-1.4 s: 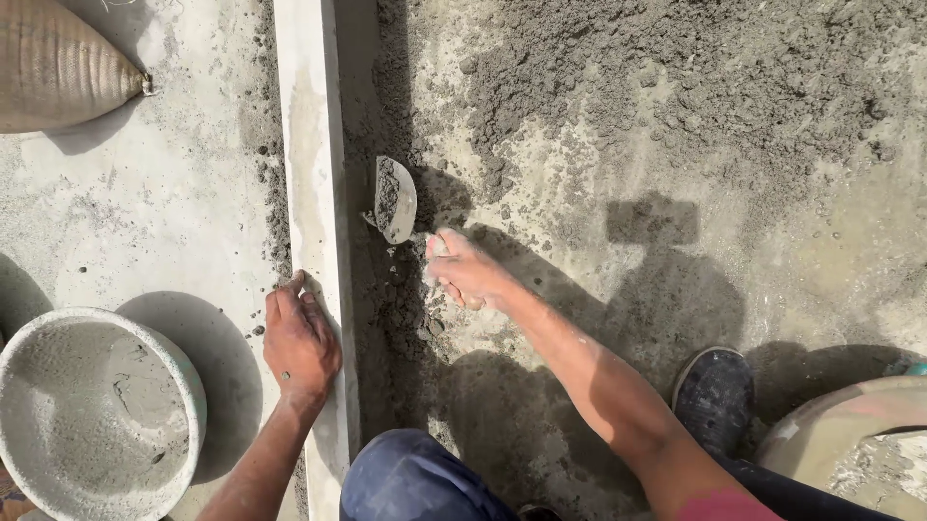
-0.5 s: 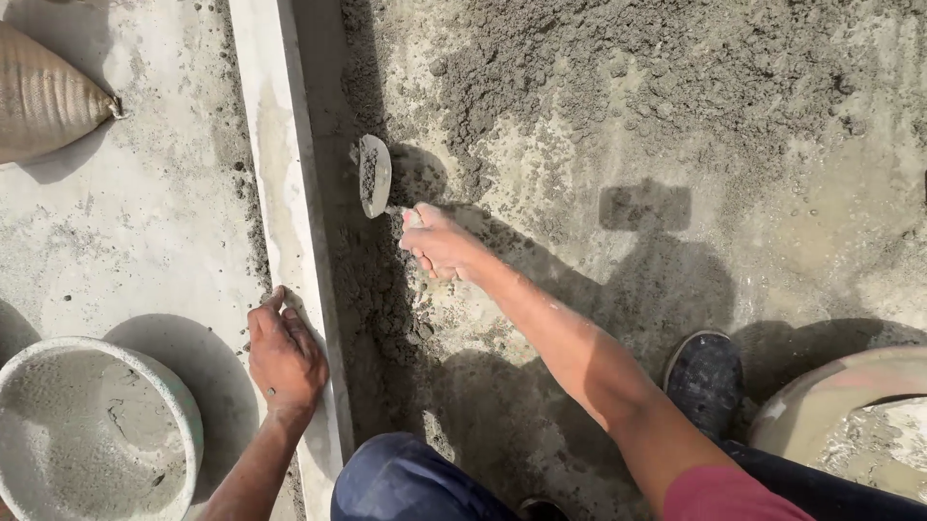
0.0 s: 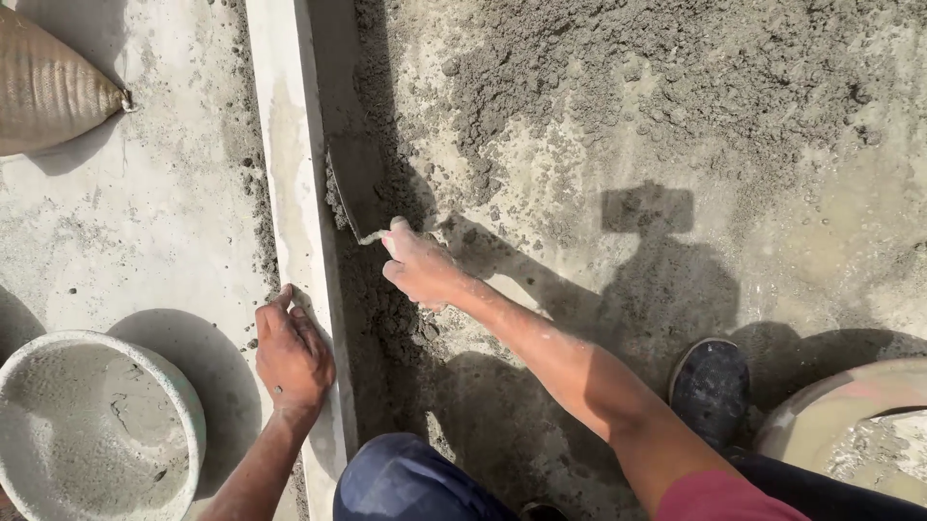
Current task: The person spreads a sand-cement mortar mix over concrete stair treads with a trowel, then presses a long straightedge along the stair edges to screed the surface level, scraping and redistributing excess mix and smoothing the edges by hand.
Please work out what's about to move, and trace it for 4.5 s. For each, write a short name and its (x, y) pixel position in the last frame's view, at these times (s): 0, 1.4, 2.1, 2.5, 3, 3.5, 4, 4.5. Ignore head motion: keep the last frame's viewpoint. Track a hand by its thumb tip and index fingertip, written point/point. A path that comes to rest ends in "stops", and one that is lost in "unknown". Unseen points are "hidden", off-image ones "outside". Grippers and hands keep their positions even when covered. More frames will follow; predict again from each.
steel mason's trowel: (352, 205) (407, 212) (372, 309) (370, 257) (396, 310) (351, 367) (361, 314) (400, 349)
right hand: (394, 266)/(394, 240) (431, 273)/(440, 235) (411, 374)/(413, 327) (406, 311)/(411, 266) (417, 361)/(421, 335) (398, 433)/(400, 395) (398, 364)/(399, 327) (424, 400)/(429, 366)

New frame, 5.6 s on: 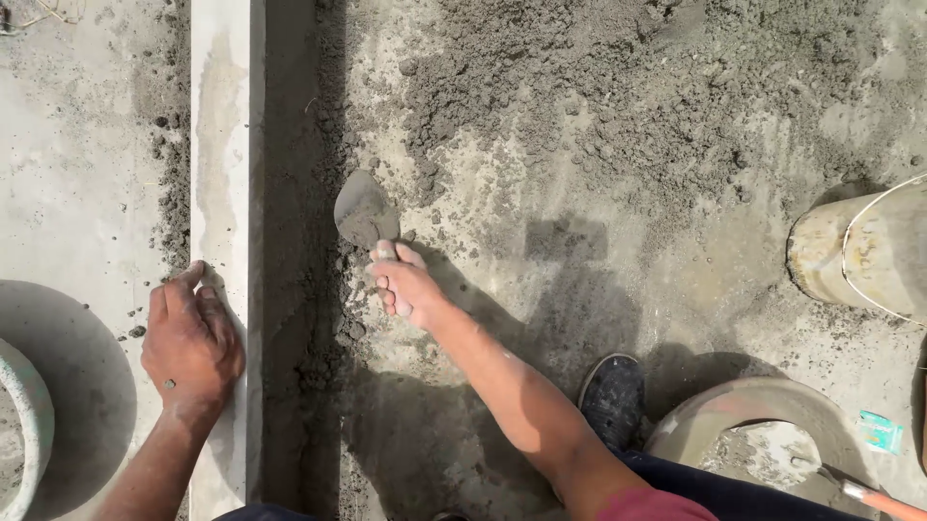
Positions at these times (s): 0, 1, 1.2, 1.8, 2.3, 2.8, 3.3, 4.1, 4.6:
steel mason's trowel: (368, 217) (467, 167) (438, 261) (363, 381) (363, 338) (294, 399) (317, 357) (320, 312) (326, 307)
left hand: (204, 291)/(201, 273) (198, 274)/(198, 255) (198, 264)/(195, 247) (203, 266)/(198, 250) (206, 268)/(203, 250) (208, 259)/(205, 242) (207, 257)/(204, 238) (202, 258)/(200, 239) (201, 262)/(201, 243)
right hand: (375, 263)/(379, 253) (483, 198)/(464, 193) (457, 306)/(439, 292) (329, 498)/(346, 435) (382, 379)/(378, 374) (306, 438)/(321, 447) (321, 405)/(324, 411) (327, 360)/(332, 350) (334, 370)/(342, 355)

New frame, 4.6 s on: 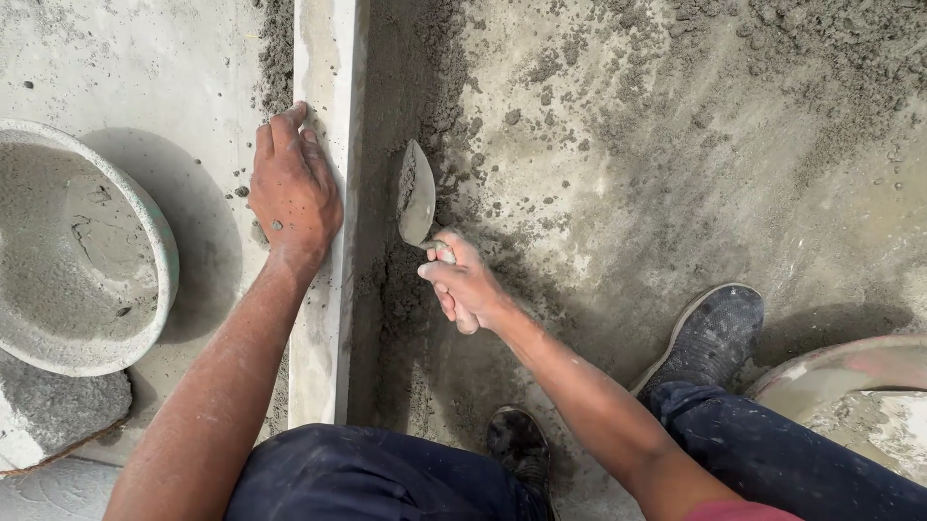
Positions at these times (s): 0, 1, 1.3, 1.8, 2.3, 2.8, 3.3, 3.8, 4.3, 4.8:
steel mason's trowel: (417, 205) (403, 300) (368, 321) (380, 326) outside (446, 97) (425, 287) (368, 336) (421, 248) (374, 297)
right hand: (420, 271)/(428, 258) (408, 355)/(410, 344) (377, 386)/(377, 373) (409, 386)/(409, 373) (488, 18)/(491, 5) (484, 140)/(477, 121) (448, 329)/(443, 315) (379, 404)/(374, 386) (431, 299)/(431, 287) (395, 362)/(392, 348)

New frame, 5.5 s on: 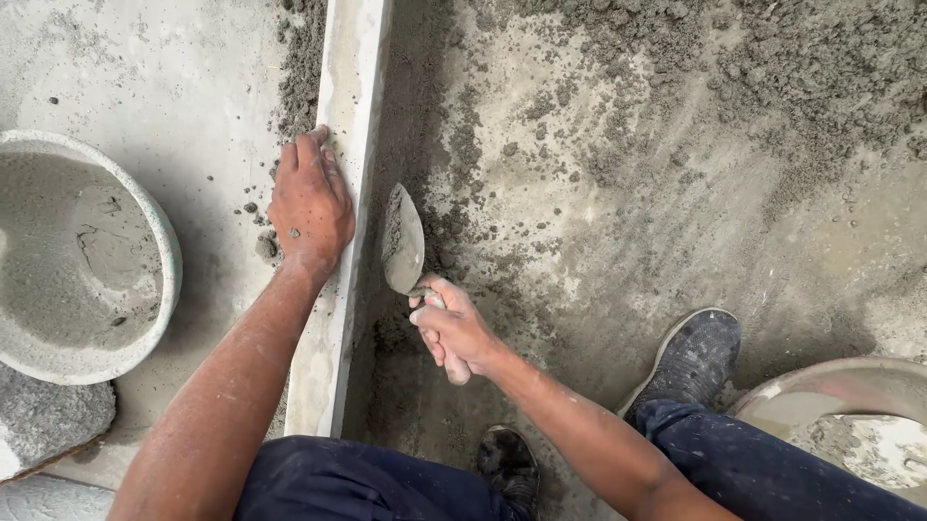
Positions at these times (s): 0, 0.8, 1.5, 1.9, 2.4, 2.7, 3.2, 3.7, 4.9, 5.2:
steel mason's trowel: (403, 249) (431, 161) (629, 115) (623, 158) outside outside (529, 167) (584, 392) (470, 323) (479, 321)
left hand: (322, 149)/(320, 135) (325, 155)/(323, 142) (315, 163)/(309, 150) (316, 168)/(308, 161) (324, 209)/(316, 200) (341, 203)/(341, 180) (319, 232)/(296, 213) (343, 465)/(305, 445) (353, 438)/(318, 425) (351, 450)/(306, 457)
right hand: (413, 311)/(410, 297) (429, 224)/(433, 214) (594, 151)/(601, 143) (655, 170)/(675, 167) outside outside (577, 160)/(574, 139) (613, 352)/(587, 343) (511, 311)/(522, 290) (519, 317)/(529, 289)

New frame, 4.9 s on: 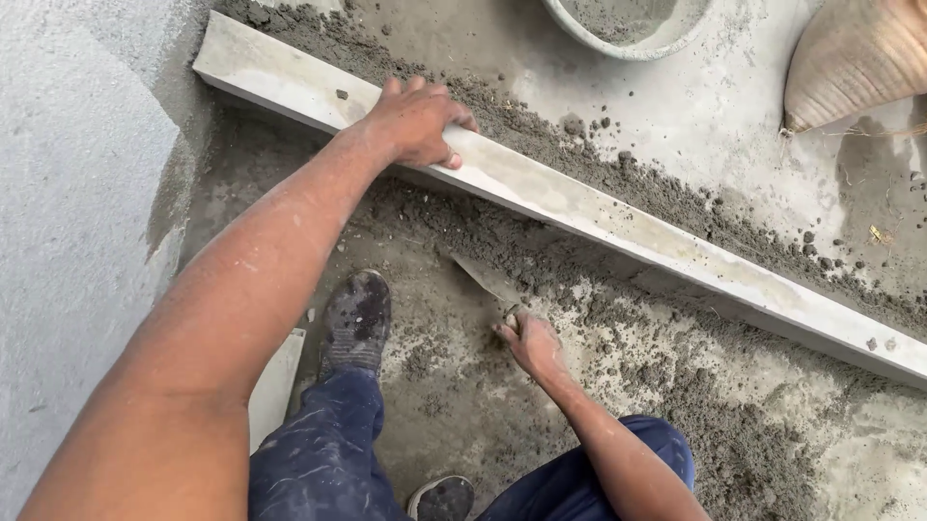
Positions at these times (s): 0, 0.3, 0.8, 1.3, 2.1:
steel mason's trowel: (484, 284) (484, 292) (516, 272) (503, 267) (524, 273)
short flat pale plank: (271, 394) (255, 448) outside outside (279, 429)
left hand: (460, 171)/(472, 134) (459, 171)/(467, 122) (340, 380)/(325, 349) (307, 472)/(257, 443) (457, 227)/(458, 192)
right hand: (500, 326)/(517, 338) (490, 331)/(515, 343) (528, 309)/(547, 313) (502, 325)/(525, 322) (534, 310)/(552, 319)

